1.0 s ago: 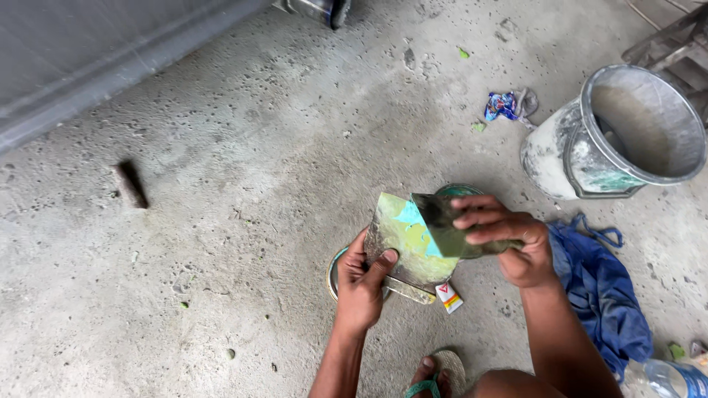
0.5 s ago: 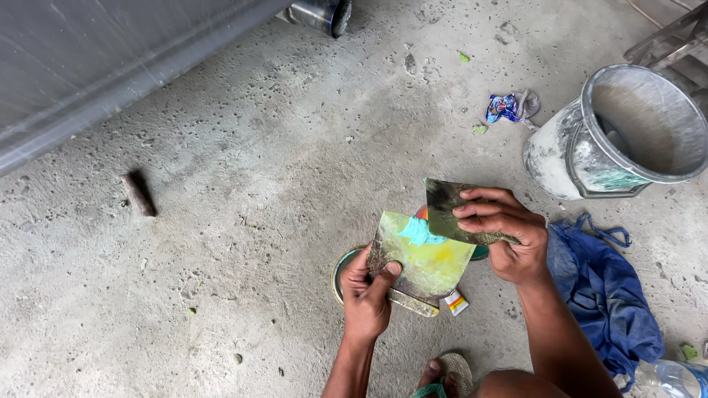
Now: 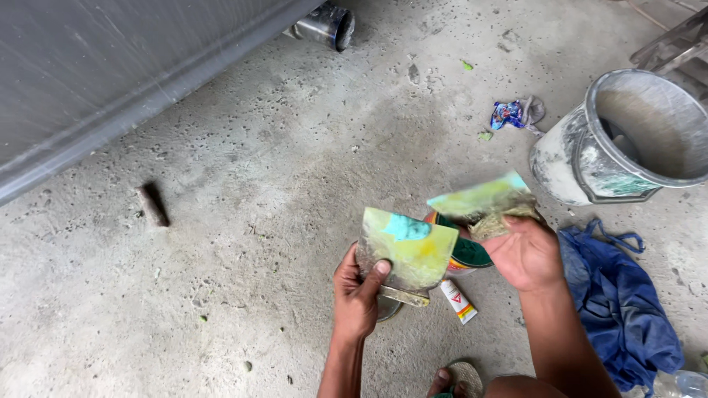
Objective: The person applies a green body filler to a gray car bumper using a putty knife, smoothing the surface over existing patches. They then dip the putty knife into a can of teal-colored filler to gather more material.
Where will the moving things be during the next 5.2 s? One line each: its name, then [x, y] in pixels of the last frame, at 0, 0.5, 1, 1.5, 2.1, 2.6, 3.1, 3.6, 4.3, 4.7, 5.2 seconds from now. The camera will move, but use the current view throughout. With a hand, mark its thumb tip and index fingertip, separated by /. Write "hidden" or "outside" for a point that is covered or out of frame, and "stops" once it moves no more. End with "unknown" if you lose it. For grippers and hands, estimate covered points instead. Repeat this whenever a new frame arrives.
wide yellow-green stained putty knife: [406, 254] [398, 254] [400, 255] [389, 254] [382, 254] [423, 252] [414, 252] [405, 255] [426, 252] [413, 249] [424, 264]
dark putty knife with wrapped grip: [487, 205] [477, 238] [463, 234] [483, 235] [484, 239] [493, 234] [504, 224] [476, 236] [461, 234] [472, 228] [468, 225]
left hand: [387, 262]/[383, 243] [378, 257]/[376, 247] [380, 257]/[379, 248] [372, 253]/[367, 242] [365, 258]/[360, 239] [404, 260]/[407, 241] [393, 256]/[393, 243] [385, 256]/[381, 240] [421, 273]/[413, 238] [398, 260]/[394, 232] [405, 267]/[400, 244]
right hand: [506, 220]/[477, 197] [483, 246]/[466, 225] [473, 240]/[450, 230] [491, 246]/[489, 231] [500, 249]/[490, 238] [497, 225]/[491, 205] [519, 236]/[518, 222] [489, 236]/[470, 236] [457, 230]/[463, 226] [497, 241]/[484, 239] [481, 220]/[463, 225]

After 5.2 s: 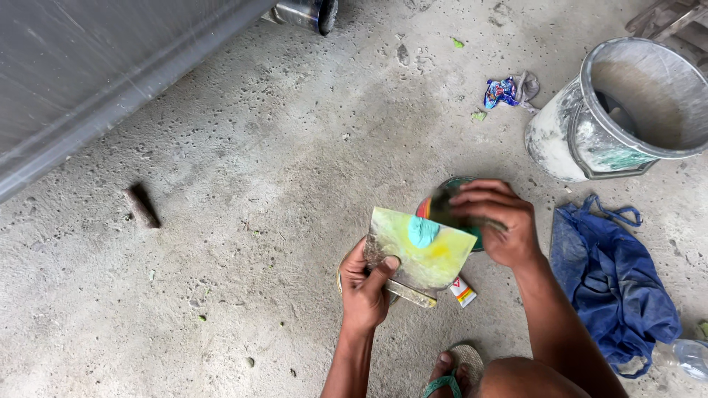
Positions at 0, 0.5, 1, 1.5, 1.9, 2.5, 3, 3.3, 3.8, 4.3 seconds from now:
wide yellow-green stained putty knife: [416, 253] [403, 243] [380, 240] [430, 249] [387, 230] [423, 242] [419, 249] [405, 245] [400, 246] [428, 247]
dark putty knife with wrapped grip: [459, 210] [473, 218] [475, 219] [495, 216] [508, 198] [467, 208] [458, 206] [491, 201] [477, 229] [385, 199]
left hand: [397, 257]/[391, 234] [384, 250]/[381, 236] [364, 247]/[358, 229] [405, 264]/[413, 237] [374, 244]/[365, 215] [408, 256]/[399, 229] [401, 257]/[395, 232] [389, 251]/[381, 227] [382, 251]/[376, 233] [408, 258]/[403, 235]
right hand: [472, 205]/[454, 211] [477, 228]/[473, 217] [473, 224]/[467, 219] [496, 211]/[492, 182] [514, 205]/[516, 189] [473, 215]/[479, 198] [471, 212]/[456, 217] [502, 216]/[503, 189] [472, 232]/[459, 226] [428, 211]/[435, 211]

